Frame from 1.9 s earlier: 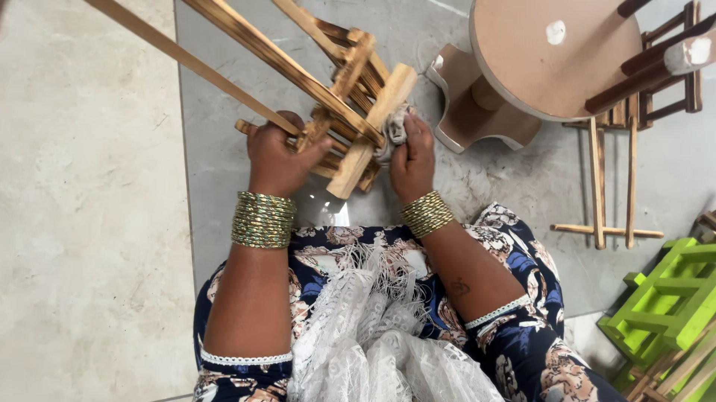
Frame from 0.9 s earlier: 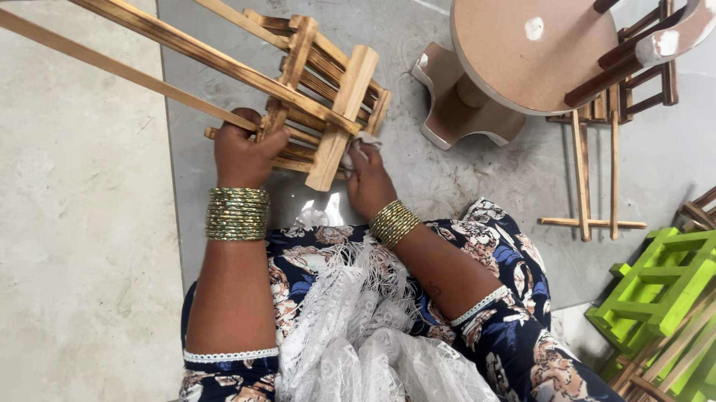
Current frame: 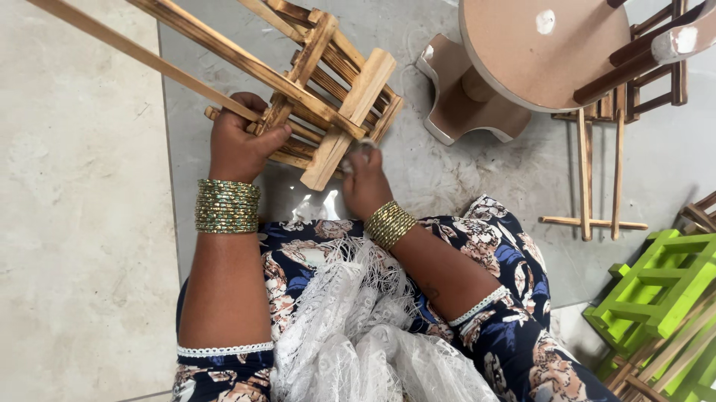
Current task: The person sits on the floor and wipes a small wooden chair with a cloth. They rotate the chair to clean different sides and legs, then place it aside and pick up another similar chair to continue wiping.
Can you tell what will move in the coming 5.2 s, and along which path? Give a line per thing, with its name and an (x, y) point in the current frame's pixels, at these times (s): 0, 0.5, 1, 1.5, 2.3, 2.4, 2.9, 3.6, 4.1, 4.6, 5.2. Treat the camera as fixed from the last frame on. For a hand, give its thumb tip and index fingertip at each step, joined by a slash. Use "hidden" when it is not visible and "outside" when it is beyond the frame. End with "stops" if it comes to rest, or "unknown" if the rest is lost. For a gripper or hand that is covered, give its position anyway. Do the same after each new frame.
small slatted wooden chair with long poles: (293, 92) (304, 100) (277, 87) (292, 83) (314, 98) (320, 100) (354, 112) (368, 115) stops
grey wiping cloth: (358, 154) (374, 142) (341, 164) (344, 183) (325, 177) (373, 124) (419, 104) (410, 120) (412, 123) (383, 161) (419, 117)
left hand: (288, 128)/(266, 111) (291, 138)/(270, 120) (274, 121)/(250, 114) (294, 121)/(267, 116) (314, 138)/(285, 130) (312, 139)/(283, 129) (336, 154)/(315, 132) (351, 161)/(330, 142) stops
right hand: (349, 174)/(349, 159) (374, 139)/(382, 110) (338, 181)/(335, 162) (365, 185)/(345, 178) (360, 191)/(333, 165) (395, 155)/(380, 120) (431, 116)/(421, 94) (401, 140)/(400, 125) (419, 126)/(421, 112) (379, 160)/(372, 145) (397, 147)/(396, 133)

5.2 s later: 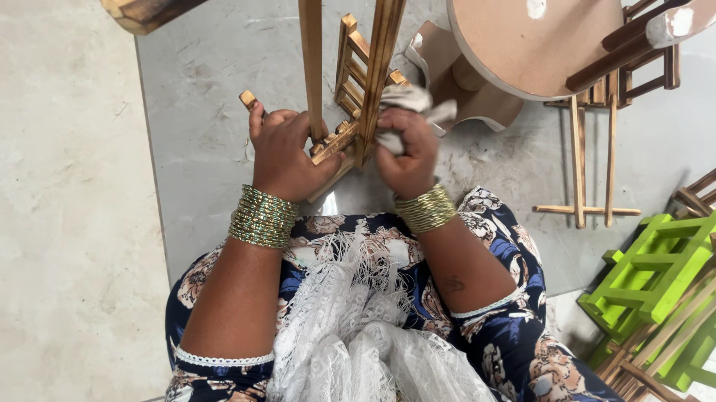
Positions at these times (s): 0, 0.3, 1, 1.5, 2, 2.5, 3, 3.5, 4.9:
small slatted wooden chair with long poles: (360, 112) (361, 111) (346, 96) (357, 77) outside (348, 125) (364, 91) (367, 89) (355, 101)
grey wiping cloth: (408, 109) (399, 128) outside (398, 82) (154, 7) outside outside (384, 170) (378, 57)
left hand: (340, 157)/(322, 136) (338, 155)/(322, 133) (351, 153)/(328, 131) (354, 149)/(335, 120) (353, 142)/(335, 123) (357, 144)/(332, 130) (354, 146)/(334, 123) (353, 145)/(334, 124) (342, 153)/(328, 131)
right hand: (387, 141)/(386, 127) (400, 130)/(401, 119) (378, 20)/outside (368, 131)/(367, 99) (240, 156)/(233, 133) (312, 80)/(298, 76) (425, 37)/outside (394, 194)/(377, 173) (395, 90)/(394, 68)

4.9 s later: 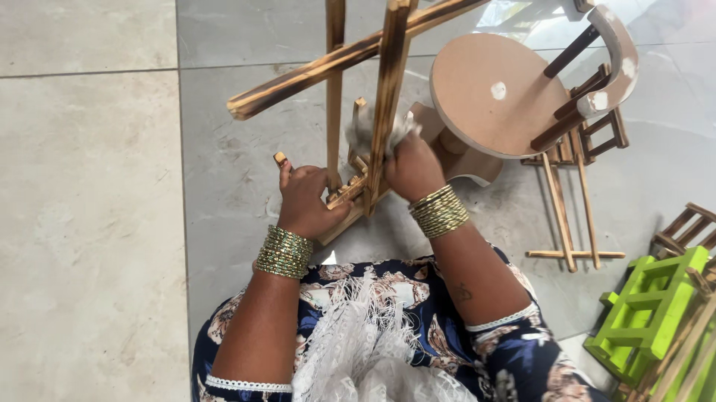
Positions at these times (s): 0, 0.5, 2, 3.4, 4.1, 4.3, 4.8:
small slatted wooden chair with long poles: (360, 162) (361, 156) (292, 157) (315, 167) (322, 170) (325, 171) (332, 171)
grey wiping cloth: (378, 128) (411, 170) (363, 200) (360, 203) (357, 181) (356, 188) (360, 180)
left hand: (350, 206)/(338, 187) (344, 202)/(324, 153) (301, 185)/(265, 158) (314, 196)/(294, 151) (320, 198)/(304, 152) (323, 199)/(309, 156) (331, 200)/(319, 159)
right hand: (393, 153)/(391, 136) (390, 193)/(401, 165) (383, 213)/(371, 200) (369, 228)/(364, 218) (377, 199)/(388, 171) (369, 208)/(364, 178) (353, 213)/(343, 194)

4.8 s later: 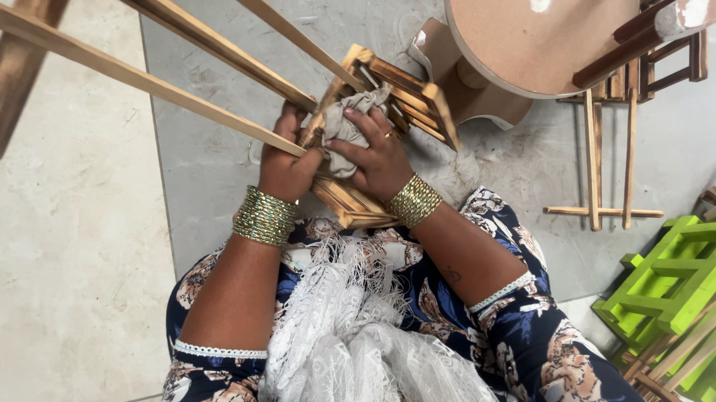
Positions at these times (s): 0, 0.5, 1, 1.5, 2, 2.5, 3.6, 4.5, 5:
small slatted wooden chair with long poles: (317, 114) (293, 104) (298, 107) (299, 108) (273, 100) (297, 99) (294, 97) (289, 90) (287, 89)
grey wiping cloth: (350, 125) (379, 149) (360, 125) (332, 132) (371, 151) (344, 166) (354, 165) (334, 152) (361, 143)
left hand: (316, 148)/(301, 99) (293, 139)/(273, 83) (297, 140)/(277, 86) (293, 139)/(275, 86) (266, 131)/(244, 84) (275, 141)/(271, 100) (283, 133)/(281, 105) (286, 108)/(280, 104) (284, 108)/(280, 105)
right hand: (343, 163)/(329, 142) (373, 154)/(369, 133) (375, 148)/(353, 126) (356, 159)/(331, 143) (373, 166)/(362, 152) (366, 170)/(347, 149) (359, 166)/(352, 151) (350, 166)/(335, 154) (377, 138)/(365, 118)

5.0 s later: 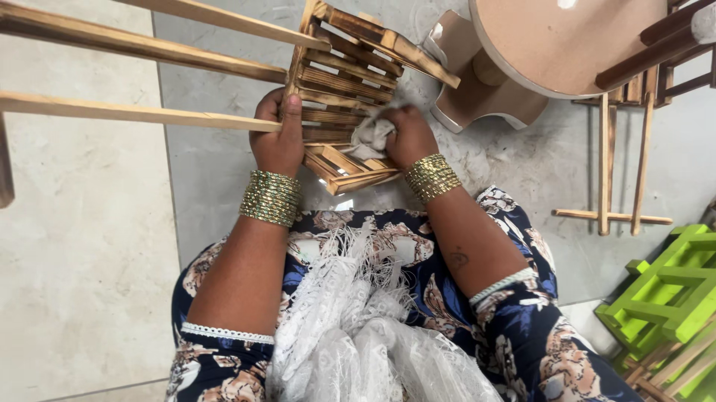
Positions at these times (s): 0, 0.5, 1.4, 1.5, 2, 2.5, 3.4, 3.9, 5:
small slatted wooden chair with long poles: (300, 76) (312, 81) (308, 85) (310, 83) (320, 87) (305, 86) (320, 86) (295, 81) (319, 114)
grey wiping cloth: (371, 135) (366, 127) (398, 103) (388, 105) (382, 104) (400, 102) (366, 72) (408, 78) (408, 77)
left hand: (296, 95)/(292, 93) (303, 105)/(303, 100) (293, 107)/(294, 100) (294, 109)/(297, 102) (308, 111)/(310, 103) (298, 105)/(301, 102) (314, 109)/(314, 100) (288, 102)/(290, 97) (283, 112)/(289, 103)
right hand: (388, 131)/(376, 110) (370, 138)/(359, 123) (398, 94)/(417, 68) (405, 110)/(396, 88) (409, 96)/(402, 79) (412, 96)/(419, 71) (368, 116)/(374, 71) (435, 125)/(424, 97) (424, 120)/(424, 82)

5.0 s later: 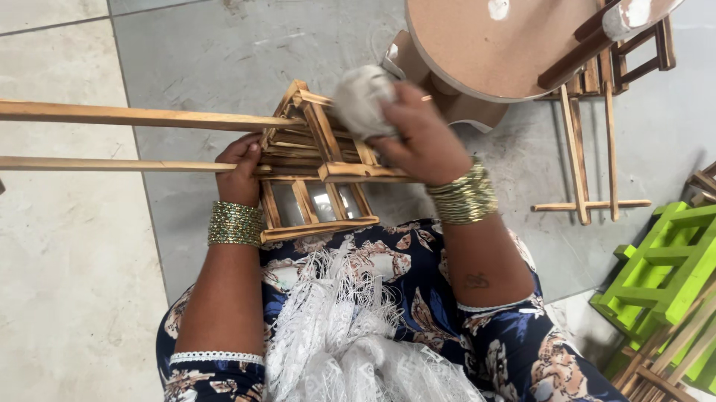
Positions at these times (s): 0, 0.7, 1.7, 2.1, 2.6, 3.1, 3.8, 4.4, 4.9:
small slatted wooden chair with long poles: (291, 143) (293, 146) (303, 146) (299, 141) (272, 129) (235, 121) (264, 122) (250, 118) (280, 124)
grey wiping cloth: (364, 100) (391, 78) (369, 98) (381, 100) (377, 84) (332, 123) (339, 123) (391, 97) (357, 135)
left hand: (256, 146)/(261, 136) (258, 146)/(265, 137) (273, 149)/(278, 146) (269, 140)/(272, 136) (263, 159)/(189, 123) (188, 164)/(201, 130) (292, 153)/(235, 123) (284, 148)/(248, 117) (299, 165)/(268, 117)
right hand: (386, 138)/(379, 103) (373, 116)/(369, 105) (381, 99)/(382, 84) (384, 125)/(386, 114) (386, 115)/(392, 107) (344, 154)/(337, 136) (343, 150)/(334, 127) (393, 111)/(391, 94) (354, 149)/(357, 138)

